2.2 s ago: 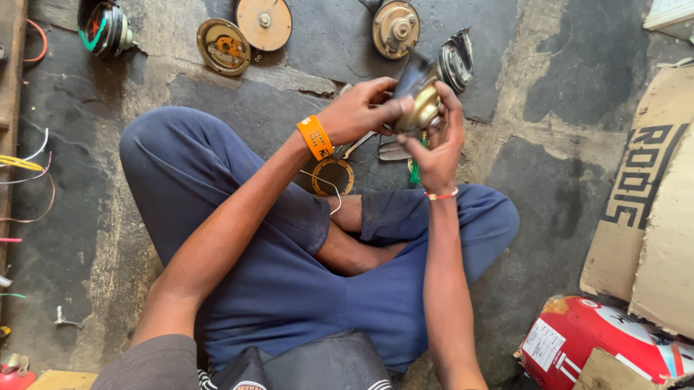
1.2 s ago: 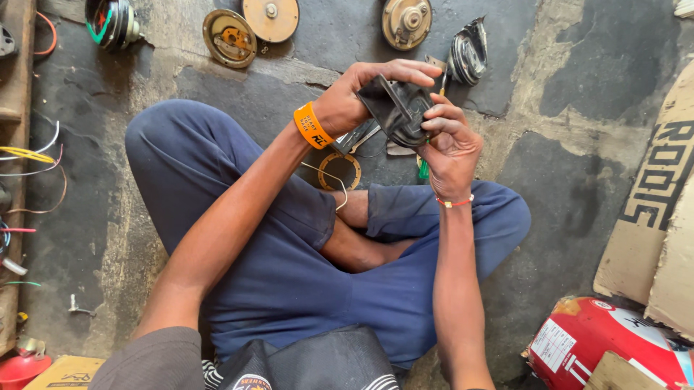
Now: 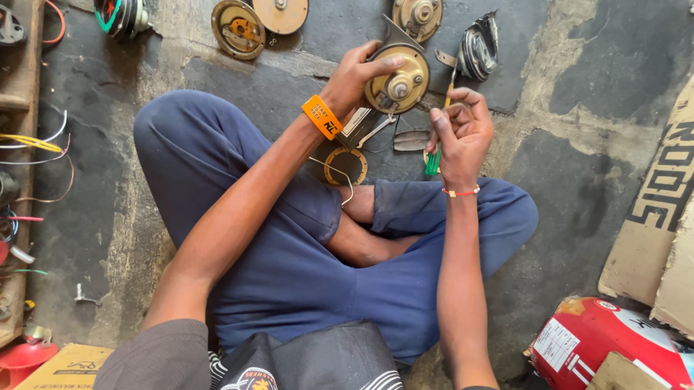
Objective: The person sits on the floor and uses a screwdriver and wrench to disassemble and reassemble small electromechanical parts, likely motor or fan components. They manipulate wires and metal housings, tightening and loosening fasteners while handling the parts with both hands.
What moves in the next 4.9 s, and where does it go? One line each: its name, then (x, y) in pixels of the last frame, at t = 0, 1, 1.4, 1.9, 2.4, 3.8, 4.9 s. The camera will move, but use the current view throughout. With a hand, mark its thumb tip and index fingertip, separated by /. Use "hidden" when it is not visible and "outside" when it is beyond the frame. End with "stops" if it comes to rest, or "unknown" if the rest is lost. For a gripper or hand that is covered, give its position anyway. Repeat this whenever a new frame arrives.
brass and black snail horn: (396, 76) (376, 56) (365, 50) (356, 51) (367, 72) (358, 46) (366, 59)
green-handled screwdriver with yellow shaft: (442, 121) (442, 121) (440, 121) (435, 121) (417, 173) (407, 104) (428, 107)
small steel wrench: (376, 130) (376, 130) (376, 130) (376, 130) (376, 130) (376, 130) (361, 159)
left hand: (399, 60)/(403, 57) (377, 35)/(384, 39) (367, 29)/(370, 30) (361, 25)/(367, 36) (329, 8)/(387, 45) (364, 20)/(367, 23) (376, 28)/(377, 35)
right hand: (432, 108)/(449, 93) (439, 139)/(448, 139) (427, 145)/(442, 143) (435, 151)/(432, 137) (426, 196)/(420, 182) (412, 128)/(417, 121) (371, 154)/(359, 145)

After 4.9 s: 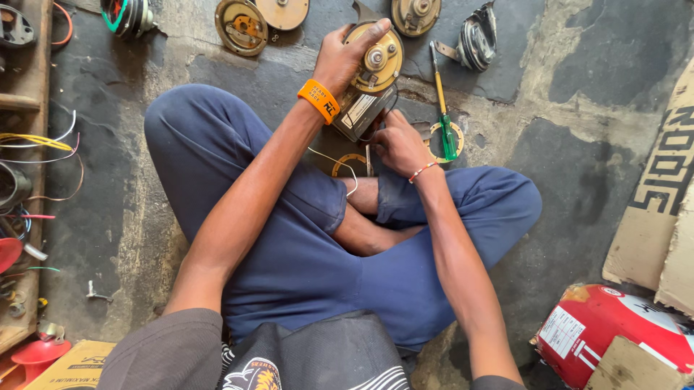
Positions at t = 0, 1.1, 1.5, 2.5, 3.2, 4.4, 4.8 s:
brass and black snail horn: (374, 56) (374, 52) (372, 50) (377, 54) (379, 61) (375, 82) (376, 83)
small steel wrench: (369, 157) (370, 147) (441, 114) (404, 105) (407, 112) (399, 132) (393, 135)
left hand: (384, 26)/(384, 34) (384, 17)/(384, 29) (379, 17)/(382, 30) (383, 30)/(386, 30) (392, 46)/(391, 36) (394, 63)/(387, 73) (394, 65)/(388, 72)
right hand: (378, 152)/(367, 143) (378, 158)/(385, 149) (443, 118)/(435, 114) (405, 101)/(400, 99) (406, 106)/(403, 100) (398, 120)/(394, 125) (393, 121)/(388, 128)

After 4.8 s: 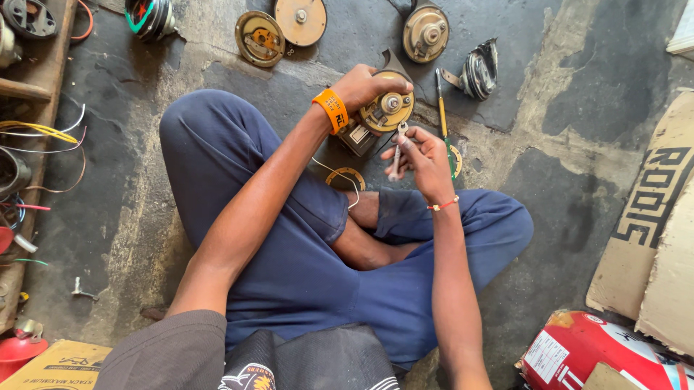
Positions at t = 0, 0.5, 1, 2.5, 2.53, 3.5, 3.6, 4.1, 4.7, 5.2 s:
brass and black snail horn: (387, 101) (387, 104) (388, 105) (388, 107) (389, 107) (403, 92) (404, 93) (404, 97) stops
small steel wrench: (398, 151) (407, 141) (421, 143) (410, 142) (410, 142) (426, 139) (420, 147) (415, 145) (423, 142) (414, 139)
left hand: (406, 85)/(398, 92) (407, 94)/(395, 95) (408, 92)/(396, 97) (411, 98)/(402, 97) (411, 98)/(405, 96) (412, 90)/(416, 99) (410, 90)/(418, 96) (410, 98)/(418, 99) (412, 105)/(419, 111) (423, 99)/(399, 73)
right hand: (402, 137)/(396, 143) (406, 138)/(399, 136) (426, 137)/(417, 142) (411, 141)/(402, 142) (412, 140)/(403, 141) (431, 134)/(420, 140) (423, 135)/(415, 140) (419, 133)/(410, 136) (423, 140)/(412, 143) (412, 135)/(418, 133)

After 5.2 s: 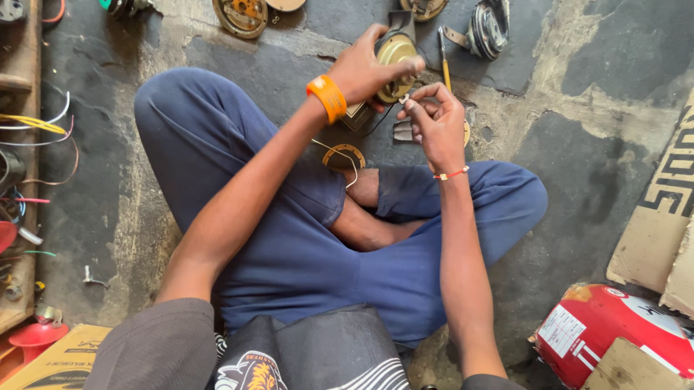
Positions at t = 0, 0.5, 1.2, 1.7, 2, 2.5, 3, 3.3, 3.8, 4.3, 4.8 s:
brass and black snail horn: (396, 65) (374, 65) (368, 58) (377, 44) (374, 73) (372, 85) (375, 90) (379, 91) (376, 95) (381, 83) (382, 80)
green-handled screwdriver with yellow shaft: (447, 78) (447, 78) (447, 78) (447, 78) (447, 78) (447, 78) (447, 78) (447, 78) (447, 78) (447, 84) (464, 85)
small steel wrench: (409, 107) (402, 104) (400, 91) (419, 87) (407, 92) (422, 64) (418, 67) (409, 66) (401, 66) (416, 23) (412, 17)
left hand: (416, 60)/(390, 32) (366, 54)/(358, 34) (365, 96)/(391, 60) (377, 85)/(399, 49) (378, 106)/(391, 65) (382, 85)/(377, 52) (386, 106)/(392, 65) (391, 104)/(393, 65) (392, 103)/(395, 65) (400, 80)/(390, 57) (399, 77)/(386, 53)
right hand: (407, 103)/(413, 100) (392, 109)/(393, 93) (404, 101)/(397, 83) (413, 90)/(410, 69) (420, 105)/(406, 84) (417, 73)/(400, 62) (411, 78)/(401, 73) (416, 70)/(404, 66) (408, 69)/(405, 71) (441, 119)/(462, 110) (482, 131)/(478, 116)

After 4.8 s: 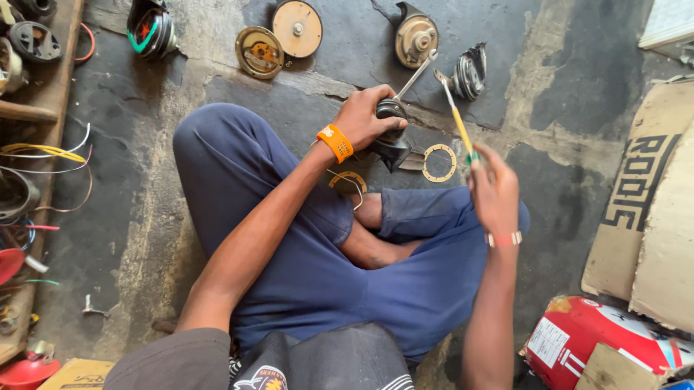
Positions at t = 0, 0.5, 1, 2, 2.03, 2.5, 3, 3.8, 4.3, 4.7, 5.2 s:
brass and black snail horn: (390, 125) (393, 129) (394, 134) (394, 138) (393, 137) (397, 138) (396, 144) stops
green-handled screwdriver with yellow shaft: (461, 130) (436, 169) (441, 170) (450, 165) (453, 166) (454, 181) (451, 174) (448, 170) (451, 190) (446, 188) (448, 174)
small steel wrench: (416, 75) (421, 78) (423, 81) (421, 87) (423, 86) (429, 90) (426, 92) (426, 95) (426, 97) (431, 100) (432, 99)
left hand: (406, 122)/(393, 102) (404, 125)/(395, 107) (408, 127)/(395, 106) (409, 131)/(396, 110) (409, 130)/(396, 110) (414, 133)/(402, 113) (412, 137)/(399, 119) (412, 139)/(398, 122) stops
right hand: (477, 168)/(472, 156) (448, 199)/(450, 179) (467, 194)/(449, 177) (469, 192)/(470, 163) (473, 191)/(473, 164) (486, 195)/(467, 196) (478, 191)/(460, 184) (475, 202)/(463, 174) (476, 207)/(464, 191) (462, 208)/(447, 191) (472, 212)/(461, 179)

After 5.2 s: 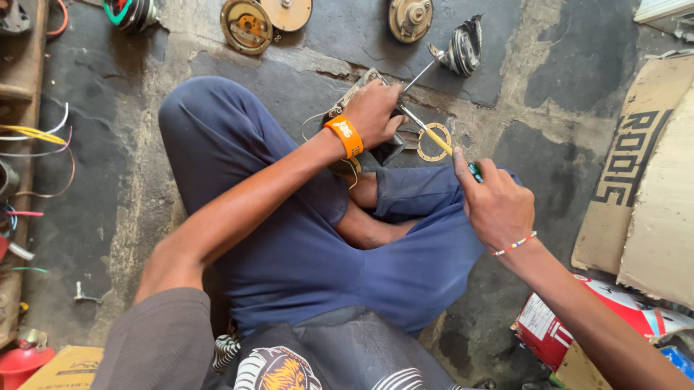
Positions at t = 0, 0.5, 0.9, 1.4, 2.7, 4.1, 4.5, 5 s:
green-handled screwdriver with yellow shaft: (442, 145) (441, 167) (440, 156) (452, 163) (439, 163) (441, 157) (441, 177) (440, 164)
small steel wrench: (422, 73) (421, 76) (420, 75) (425, 76) (423, 76) (424, 86) stops
right hand: (465, 184)/(454, 152) (466, 181)/(440, 173) (450, 183)/(452, 159) (475, 178)/(465, 163) (456, 184)/(443, 175) (476, 186)/(477, 163) (471, 191)/(450, 183) (450, 194)/(455, 176)

